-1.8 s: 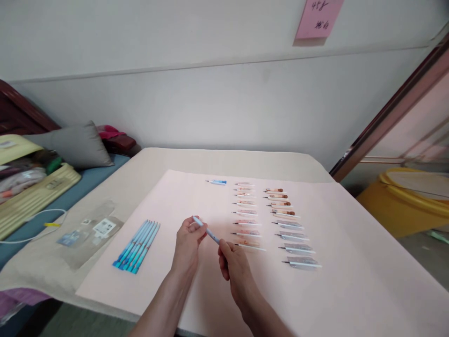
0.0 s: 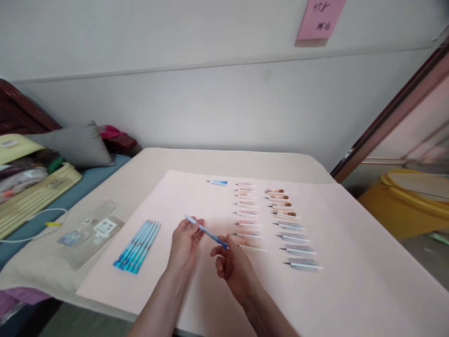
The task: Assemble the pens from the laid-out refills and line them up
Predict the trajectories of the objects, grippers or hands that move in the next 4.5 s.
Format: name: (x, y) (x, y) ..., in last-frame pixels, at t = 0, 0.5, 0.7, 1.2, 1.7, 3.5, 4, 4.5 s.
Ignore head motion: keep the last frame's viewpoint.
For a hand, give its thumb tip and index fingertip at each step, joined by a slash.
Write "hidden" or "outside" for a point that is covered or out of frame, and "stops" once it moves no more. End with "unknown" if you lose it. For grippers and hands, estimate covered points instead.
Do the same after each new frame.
blue pen: (207, 231) (207, 230) (209, 230) (201, 235) (155, 237) (150, 250) stops
left hand: (199, 222)/(195, 219) (200, 223)/(198, 221) (202, 224)/(200, 222) (199, 220)/(198, 214) (161, 230)/(161, 232) (217, 269)/(210, 257) (216, 263)/(208, 254) (208, 250)/(204, 245)
right hand: (230, 235)/(218, 239) (228, 238)/(220, 233) (231, 238)/(222, 234) (227, 240)/(224, 242) (232, 238)/(229, 238) unknown

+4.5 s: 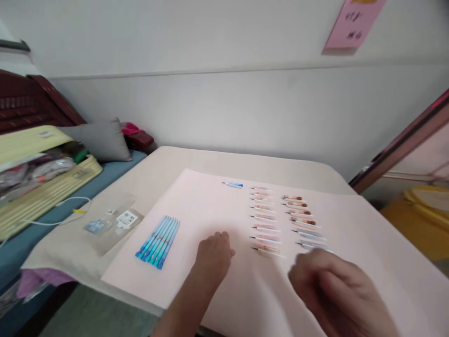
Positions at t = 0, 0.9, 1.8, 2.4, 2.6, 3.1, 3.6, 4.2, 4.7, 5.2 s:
light blue pen front barrel: (234, 186) (230, 185) (224, 233) (233, 251) (233, 251) (232, 243) (209, 224) (204, 222) (204, 221) (220, 227)
blue pen rear barrel: (236, 184) (232, 182) (219, 234) (246, 248) (246, 248) (246, 248) (246, 248) (246, 248) (246, 248) hidden
white pen refill: (229, 184) (227, 183) (221, 228) (234, 247) (233, 243) (236, 243) (231, 245) (220, 241) (222, 241) (232, 243)
left hand: (232, 249)/(227, 244) (228, 249)/(227, 242) (217, 240)/(214, 236) (222, 245)/(221, 244) (223, 246)/(221, 246) (227, 229)/(223, 228) (209, 220)/(208, 218) (200, 217)/(199, 216) (200, 217)/(199, 215) (224, 225)/(221, 223)
right hand: (299, 260)/(294, 279) (234, 187)/(235, 184) (234, 233)/(232, 231) (251, 252)/(248, 255) (245, 259)/(242, 260) (243, 254)/(242, 254) (244, 253)/(241, 255) (234, 255)/(232, 259) (237, 255)/(234, 260) (238, 249)/(237, 256)

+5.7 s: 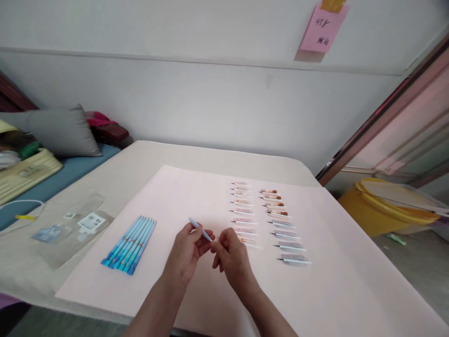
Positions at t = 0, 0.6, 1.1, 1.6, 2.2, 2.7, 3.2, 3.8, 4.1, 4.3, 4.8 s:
light blue pen front barrel: (199, 228) (181, 219) (182, 220) (191, 223) (191, 222) (193, 221) (196, 221) (196, 223) stops
blue pen rear barrel: hidden (217, 246) (209, 242) (210, 239) (211, 240) (210, 240) (211, 240) (210, 249) stops
white pen refill: (213, 242) (196, 227) (198, 229) hidden hidden hidden hidden hidden hidden hidden hidden
left hand: (204, 225)/(203, 228) (183, 218)/(181, 218) (187, 217)/(185, 218) (194, 218)/(195, 220) (195, 218)/(197, 221) (198, 219)/(200, 221) (203, 221)/(204, 222) (202, 221)/(203, 224) (201, 221)/(204, 222) (201, 222)/(201, 221) (199, 221)/(197, 213)
right hand: (215, 241)/(221, 243) (227, 256)/(223, 255) (218, 250)/(216, 252) (220, 247)/(215, 249) (220, 246)/(215, 250) (218, 247)/(214, 251) (213, 247)/(210, 248) (209, 248)/(205, 256) stops

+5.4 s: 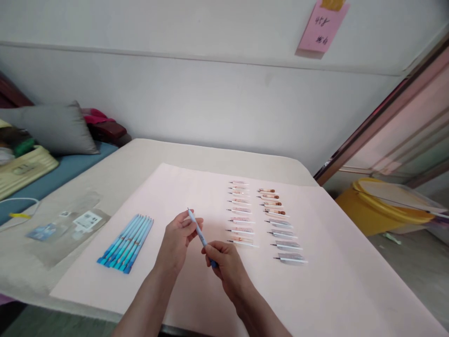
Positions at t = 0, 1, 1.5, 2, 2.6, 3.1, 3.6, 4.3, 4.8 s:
light blue pen front barrel: (195, 223) (197, 222) (197, 235) (163, 236) (151, 232) stops
blue pen rear barrel: (208, 251) (209, 254) (202, 260) (162, 264) (137, 260) stops
white pen refill: (243, 243) (243, 243) (243, 243) (243, 243) (243, 243) (243, 243) (243, 243) (243, 243) (235, 247)
left hand: (198, 220)/(195, 211) (198, 220)/(194, 209) (191, 219)/(188, 213) (208, 239)/(217, 235) (205, 237)/(213, 234) (156, 246)/(169, 255) (199, 229)/(205, 231) (218, 240)/(218, 242) (223, 250)/(222, 247)
right hand: (206, 247)/(202, 254) (209, 247)/(204, 253) (202, 247)/(198, 256) (159, 260)/(160, 265) (146, 262)/(145, 258) (142, 272)/(139, 259) unknown

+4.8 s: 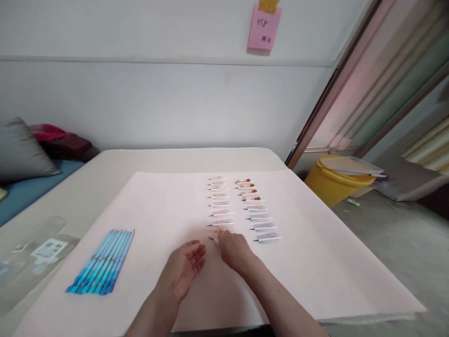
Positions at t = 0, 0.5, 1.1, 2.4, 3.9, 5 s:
pale peach pen front barrel: (217, 241) (205, 251) (186, 241) (185, 237) (170, 233) (169, 233)
peach patterned pen rear barrel: (220, 231) (220, 231) (220, 231) (220, 231) (218, 232) (201, 242)
white pen refill: (215, 241) (204, 246) (208, 252) (196, 243) (185, 236) (185, 236)
left hand: (201, 245)/(201, 243) (212, 254)/(213, 250) (186, 237)/(184, 239) (188, 235)/(186, 236) (171, 231)/(169, 232) (172, 230)/(168, 231)
right hand: (226, 245)/(222, 243) (212, 249)/(212, 250) (216, 242)/(215, 243) (202, 245)/(202, 250) (227, 237)/(225, 238) (208, 244)/(205, 249)

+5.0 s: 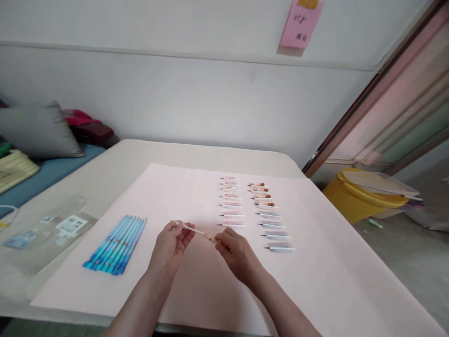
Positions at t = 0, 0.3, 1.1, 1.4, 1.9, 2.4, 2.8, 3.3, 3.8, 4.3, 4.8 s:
pale peach pen front barrel: (182, 226) (189, 228) (188, 225) (190, 225) (190, 228) (190, 230) (190, 229) (192, 229) (196, 228) stops
peach patterned pen rear barrel: (212, 240) (208, 239) (207, 238) (207, 239) (204, 239) (204, 242) (202, 242) (204, 243) (208, 242) stops
left hand: (185, 223)/(182, 224) (194, 224)/(192, 226) (192, 222)/(192, 225) (193, 222)/(194, 226) (195, 222)/(194, 229) (192, 222)/(191, 222) (192, 222)/(188, 216) (194, 223)/(186, 213) (197, 222)/(188, 213) stops
right hand: (220, 243)/(216, 247) (218, 244)/(215, 246) (214, 243)/(209, 244) (212, 242)/(207, 247) (211, 246)/(205, 247) (208, 245)/(203, 251) (206, 245)/(202, 250) (206, 244)/(204, 251) (209, 242)/(207, 249) stops

